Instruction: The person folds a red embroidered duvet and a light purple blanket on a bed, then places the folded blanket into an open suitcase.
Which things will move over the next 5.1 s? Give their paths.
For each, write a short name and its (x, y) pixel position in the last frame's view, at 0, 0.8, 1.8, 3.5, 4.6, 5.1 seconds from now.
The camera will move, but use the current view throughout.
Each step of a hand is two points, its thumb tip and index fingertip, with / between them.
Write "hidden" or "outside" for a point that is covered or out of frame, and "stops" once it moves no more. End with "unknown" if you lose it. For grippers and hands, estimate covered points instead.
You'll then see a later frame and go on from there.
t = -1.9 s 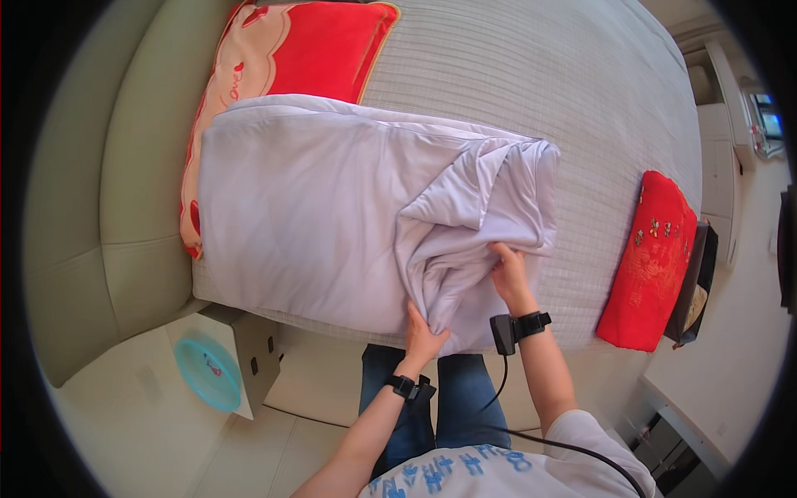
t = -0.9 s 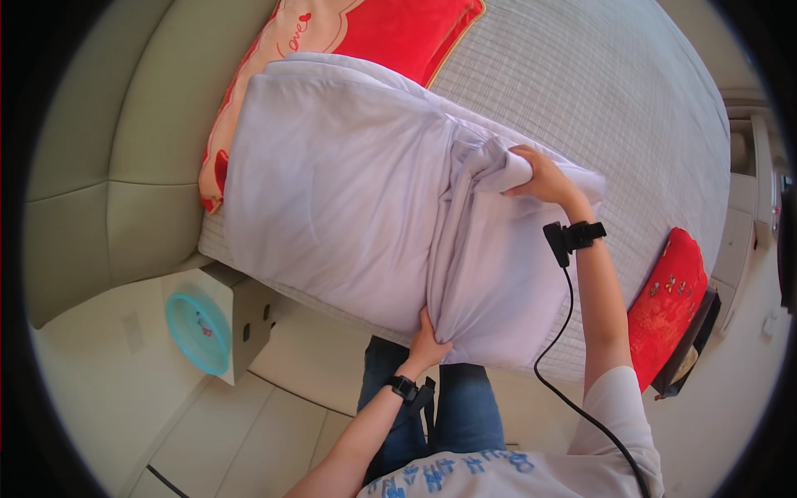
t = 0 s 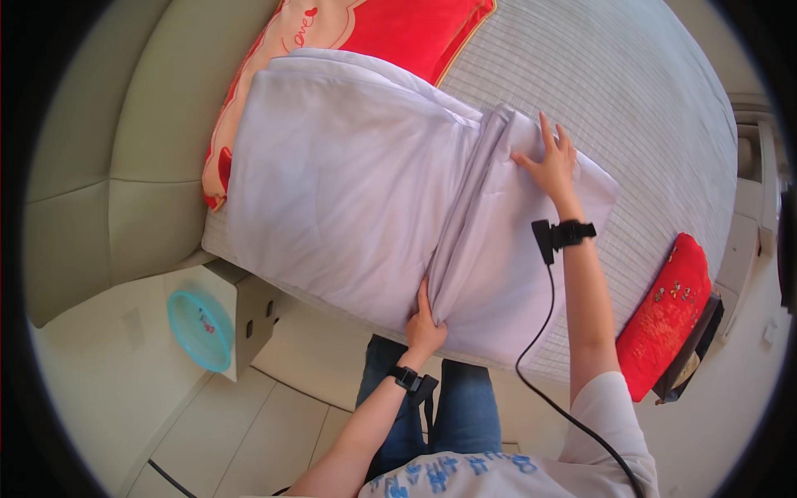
light purple blanket: (408, 205) (389, 205) (521, 258) (522, 252) (512, 247) (511, 244)
left hand: (438, 321)/(421, 280) (262, 255)/(241, 252) (558, 389)/(587, 356) (442, 359)/(476, 340) (452, 352)/(452, 340) (469, 349)/(468, 340)
right hand: (517, 158)/(541, 117) (428, 250)/(437, 207) (585, 328)/(573, 313) (614, 218)/(616, 202) (588, 225)/(596, 218) (592, 235)/(597, 214)

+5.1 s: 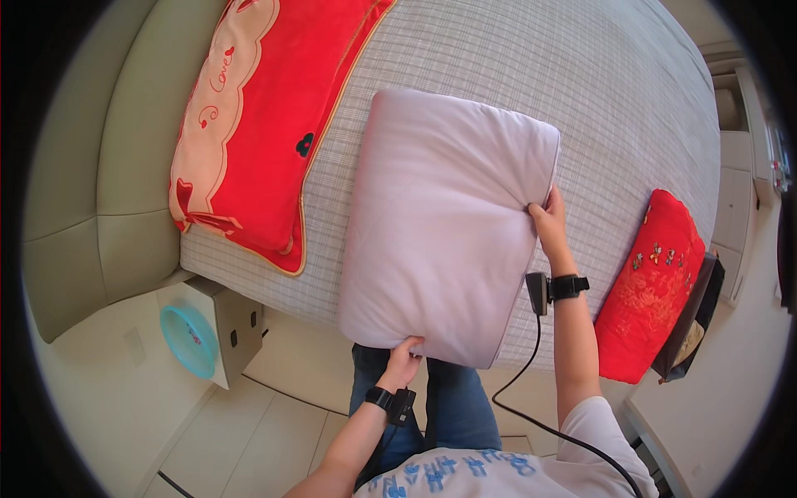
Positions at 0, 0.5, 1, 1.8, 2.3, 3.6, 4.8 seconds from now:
light purple blanket: (445, 227) (442, 225) (439, 227) (417, 278) (416, 266) (634, 283) (627, 282)
left hand: (420, 339)/(421, 330) (431, 337)/(432, 327) (461, 341)/(460, 331) (342, 343)/(344, 336) (335, 328)/(335, 314) (670, 248)/(683, 229) (634, 289)/(624, 288)
right hand: (531, 203)/(537, 181) (497, 144)/(523, 101) (491, 164)/(494, 127) (515, 323)/(511, 297) (497, 323)/(503, 310) (624, 359)/(611, 354) (625, 372)/(611, 363)

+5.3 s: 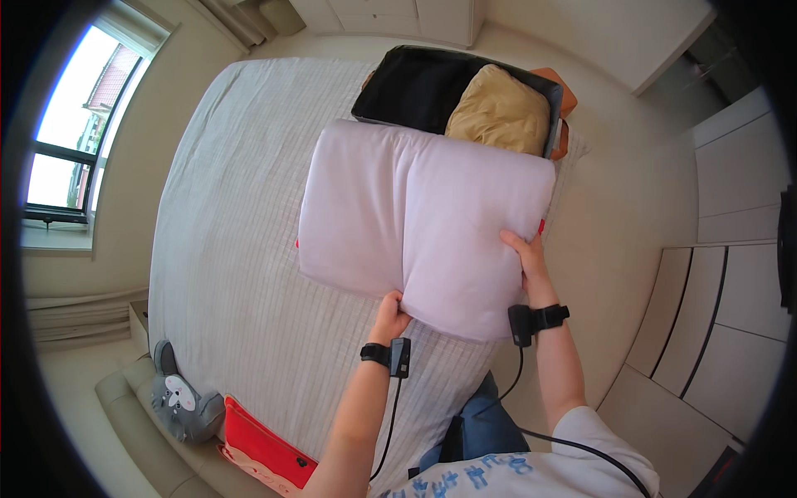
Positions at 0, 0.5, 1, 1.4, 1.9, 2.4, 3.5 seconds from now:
left hand: (402, 295)/(412, 291) (329, 249)/(328, 255) (301, 241)/(309, 246) (310, 271)/(296, 277) (400, 263)/(370, 237) (395, 311)/(377, 291) (348, 485)/(356, 482)
right hand: (505, 238)/(513, 218) (480, 323)/(488, 312) (459, 340)/(455, 334) (489, 336)/(489, 323) (435, 301)/(444, 264) (445, 322)/(438, 302) (382, 460)/(378, 453)

